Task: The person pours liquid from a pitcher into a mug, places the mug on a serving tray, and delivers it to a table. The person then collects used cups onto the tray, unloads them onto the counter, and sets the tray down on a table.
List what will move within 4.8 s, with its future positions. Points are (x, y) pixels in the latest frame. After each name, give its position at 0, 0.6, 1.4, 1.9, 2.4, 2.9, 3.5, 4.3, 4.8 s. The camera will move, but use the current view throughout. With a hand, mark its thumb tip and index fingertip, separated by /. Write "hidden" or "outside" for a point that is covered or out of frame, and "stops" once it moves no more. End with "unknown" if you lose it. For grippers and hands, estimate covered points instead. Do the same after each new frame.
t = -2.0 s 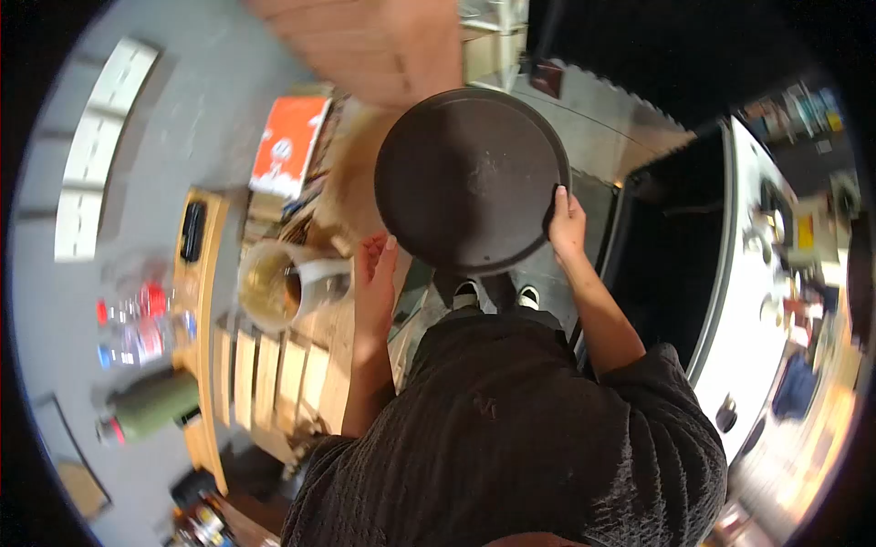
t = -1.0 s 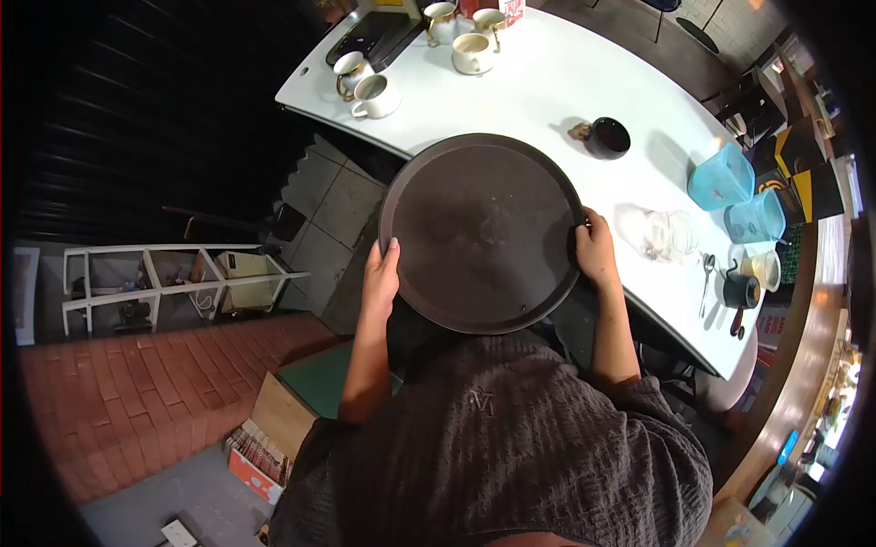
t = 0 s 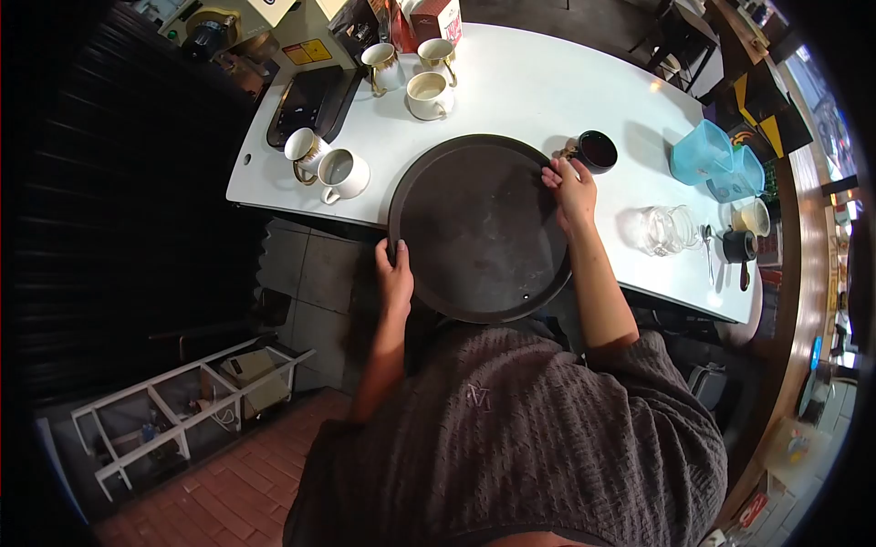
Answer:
round dark brown serving tray: (483, 227) (476, 226) (492, 220) (507, 213) (512, 211) (512, 211) (516, 207) (491, 249) (303, 370)
black mug with gold handle: (594, 152) (596, 152) (592, 143) (539, 171) (512, 188) (512, 192) (507, 191) (489, 232) (295, 353)
left hand: (401, 242)/(395, 238) (404, 259)/(398, 242) (422, 257)/(407, 238) (439, 251)/(420, 235) (443, 249)/(425, 233) (442, 247)/(422, 232) (437, 231)/(416, 229) (403, 301)/(382, 292) (266, 417)/(256, 406)
right hand: (560, 160)/(567, 159) (573, 142)/(562, 144) (574, 153)/(561, 159) (533, 196)/(523, 208) (516, 216)/(507, 227) (529, 216)/(530, 226) (584, 176)/(590, 156) (590, 196)/(584, 176) (373, 294)/(366, 267)

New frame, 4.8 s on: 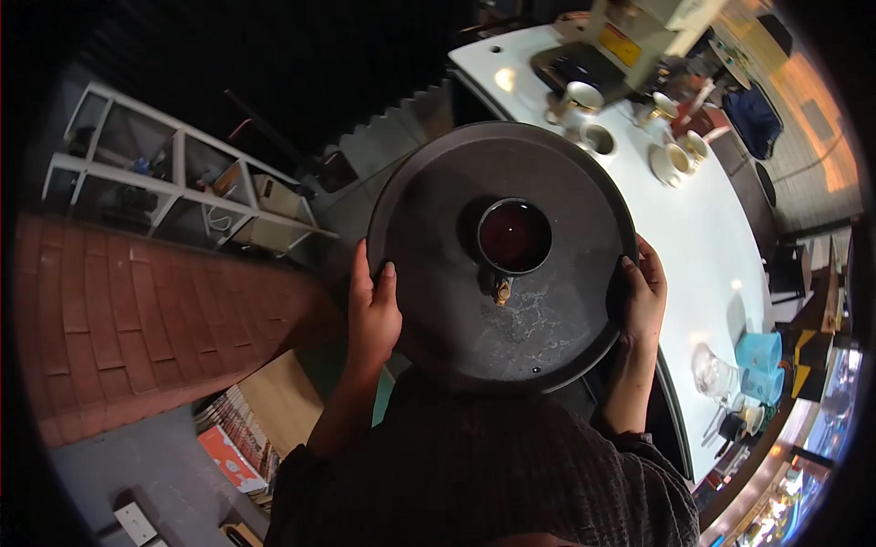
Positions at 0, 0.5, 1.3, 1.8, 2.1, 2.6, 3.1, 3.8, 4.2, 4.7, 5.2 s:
round dark brown serving tray: (501, 257) (332, 170) (346, 9) outside outside outside outside outside outside outside (684, 12)
black mug with gold handle: (513, 237) (326, 154) (342, 4) outside outside outside outside outside outside outside (688, 12)
left hand: (388, 264)/(367, 241) (254, 207)/(246, 204) (290, 25)/(289, 28) outside outside outside outside outside outside outside outside/(670, 1)
right hand: (627, 260)/(628, 237) (438, 126)/(436, 108) outside outside outside outside outside outside outside (657, 3)/(663, 10) (707, 31)/(711, 36)

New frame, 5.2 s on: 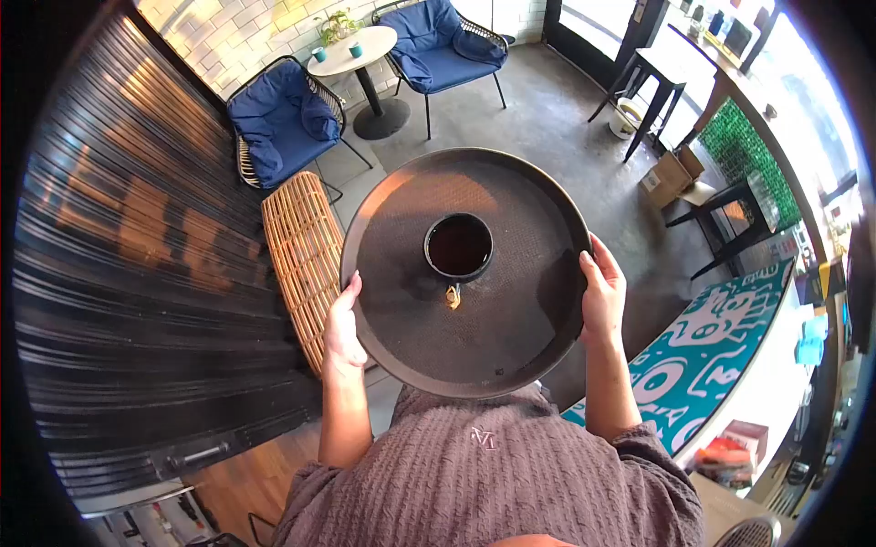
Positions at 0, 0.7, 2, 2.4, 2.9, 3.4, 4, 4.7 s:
round dark brown serving tray: (465, 272) (418, 80) (379, 24) (346, 30) (322, 46) stops
black mug with gold handle: (458, 248) (396, 27) outside outside outside (359, 1) (366, 16) (365, 16)
left hand: (360, 277)/(372, 266) (349, 92)/(366, 95) (341, 39)/(351, 35) (311, 44)/(320, 42) (291, 58)/(299, 57) (289, 50)/(295, 53) (297, 47)/(300, 53) (299, 47)/(302, 52)
right hand: (586, 252)/(584, 232) (495, 61)/(506, 56) (376, 13)/(374, 23) (355, 11)/(355, 20) (359, 2)/(358, 11) (372, 18)/(372, 25) (376, 31)/(376, 38) (375, 29)/(376, 37)

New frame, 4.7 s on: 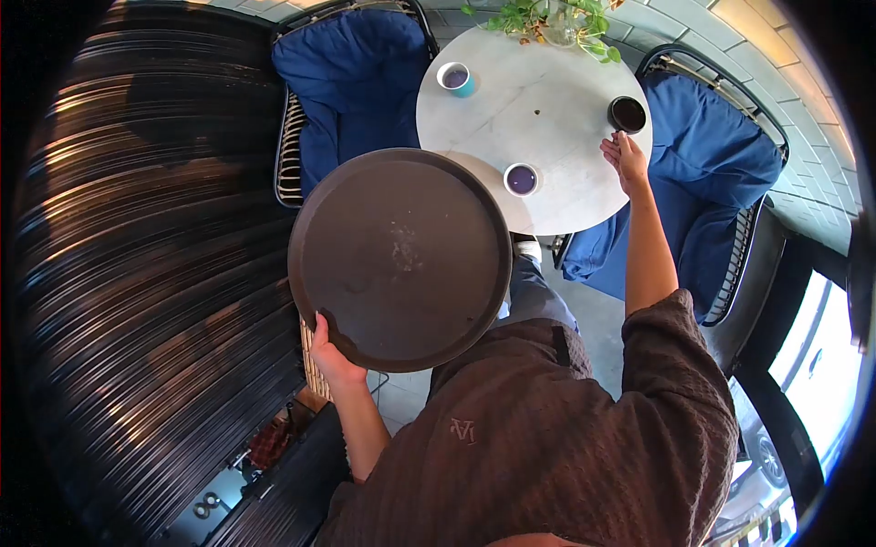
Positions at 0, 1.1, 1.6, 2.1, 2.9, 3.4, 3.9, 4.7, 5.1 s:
round dark brown serving tray: (400, 260) (403, 324) (427, 401) (524, 492) (575, 545) (626, 531) (654, 512) (649, 504) (619, 520)
black mug with gold handle: (627, 115) (597, 100) stops
teal cup with white interior: (520, 179) (532, 206) (570, 417) (583, 541) outside outside (684, 496) (696, 462) (676, 518)
left hand: (317, 313)/(331, 295) (342, 375)/(351, 358) (362, 420)/(375, 405) (475, 497)/(485, 476) outside/(576, 541) (631, 531)/(634, 524) (648, 525)/(651, 514) (632, 528)/(634, 516) (582, 541)/(591, 531)
right hand: (620, 131)/(610, 135) (514, 219)/(530, 188) (548, 415)/(578, 404) (574, 532)/(590, 535) outside outside (685, 492)/(683, 493) (699, 458)/(696, 457) (676, 517)/(683, 510)

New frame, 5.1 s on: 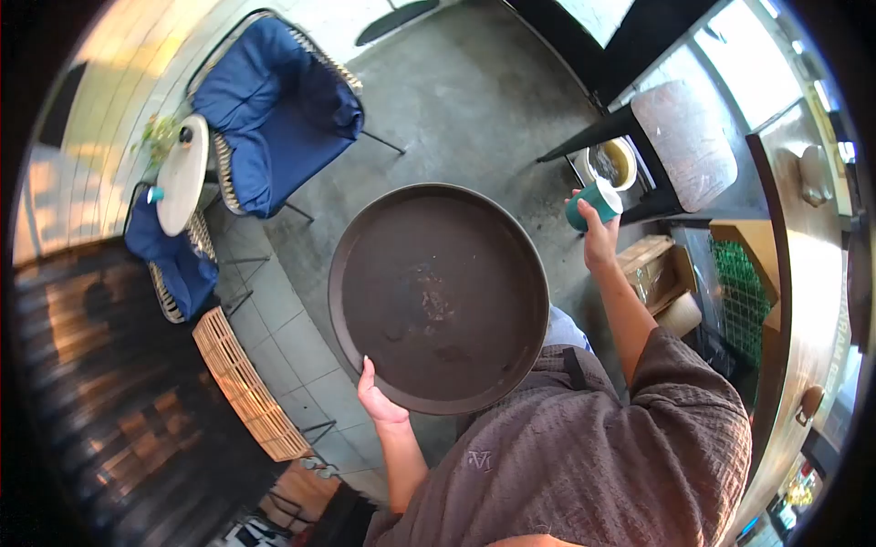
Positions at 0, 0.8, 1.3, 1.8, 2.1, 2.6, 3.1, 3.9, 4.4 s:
round dark brown serving tray: (438, 298) (319, 400) (216, 327) (155, 315) (143, 307) (138, 273) (144, 270) (146, 261) (204, 282)
teal cup with white interior: (594, 205) (286, 402) (173, 318) (146, 291) (135, 288) (136, 265) (143, 269) (144, 247) (209, 269)
teal cup with white interior: (155, 194) (155, 194) (155, 194) (155, 194) (155, 194) (155, 194) (159, 190) (174, 233) (278, 341)
left hand: (365, 360)/(380, 340) (301, 449)/(303, 429) (215, 390)/(214, 370) (156, 357)/(155, 342) (142, 349)/(143, 336) (130, 315)/(134, 305) (130, 309)/(135, 301) (131, 295)/(135, 285) (161, 282)/(175, 274)
right hand: (583, 201)/(592, 188) (301, 421)/(268, 387) (185, 337)/(160, 303) (133, 328)/(115, 283) (122, 240)/(125, 229) (152, 205)/(158, 188) (160, 201)/(162, 183) (174, 239)/(178, 224) (271, 331)/(289, 331)

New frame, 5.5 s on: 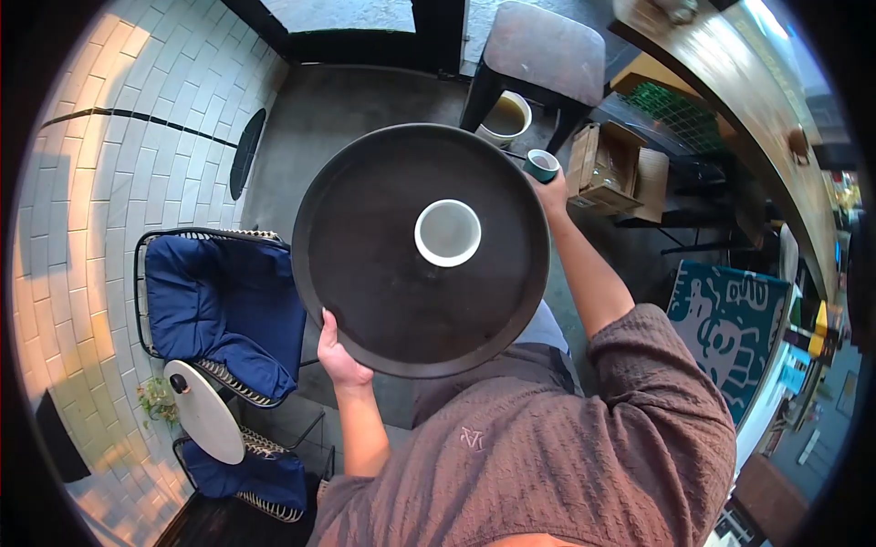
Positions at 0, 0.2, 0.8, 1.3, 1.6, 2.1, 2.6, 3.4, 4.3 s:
round dark brown serving tray: (420, 250) (403, 226) (423, 218) (454, 308) (523, 429) (593, 523) outside outside outside
teal cup with white interior: (448, 232) (421, 223) (430, 222) (452, 289) (494, 415) (567, 542) outside outside outside
teal cup with white interior: (541, 167) (527, 133) (517, 107) (504, 166) (568, 310) (627, 533) outside outside outside
left hand: (325, 310)/(345, 289) (326, 299)/(344, 275) (385, 295)/(389, 276) (462, 412)/(451, 390) (549, 484)/(536, 471) (625, 519)/(613, 518) (621, 546)/outside outside outside
right hand: (521, 173)/(542, 160) (511, 137)/(534, 133) (509, 115)/(521, 103) (495, 168)/(493, 159) (561, 321)/(530, 286) (638, 520)/(613, 540) outside outside outside

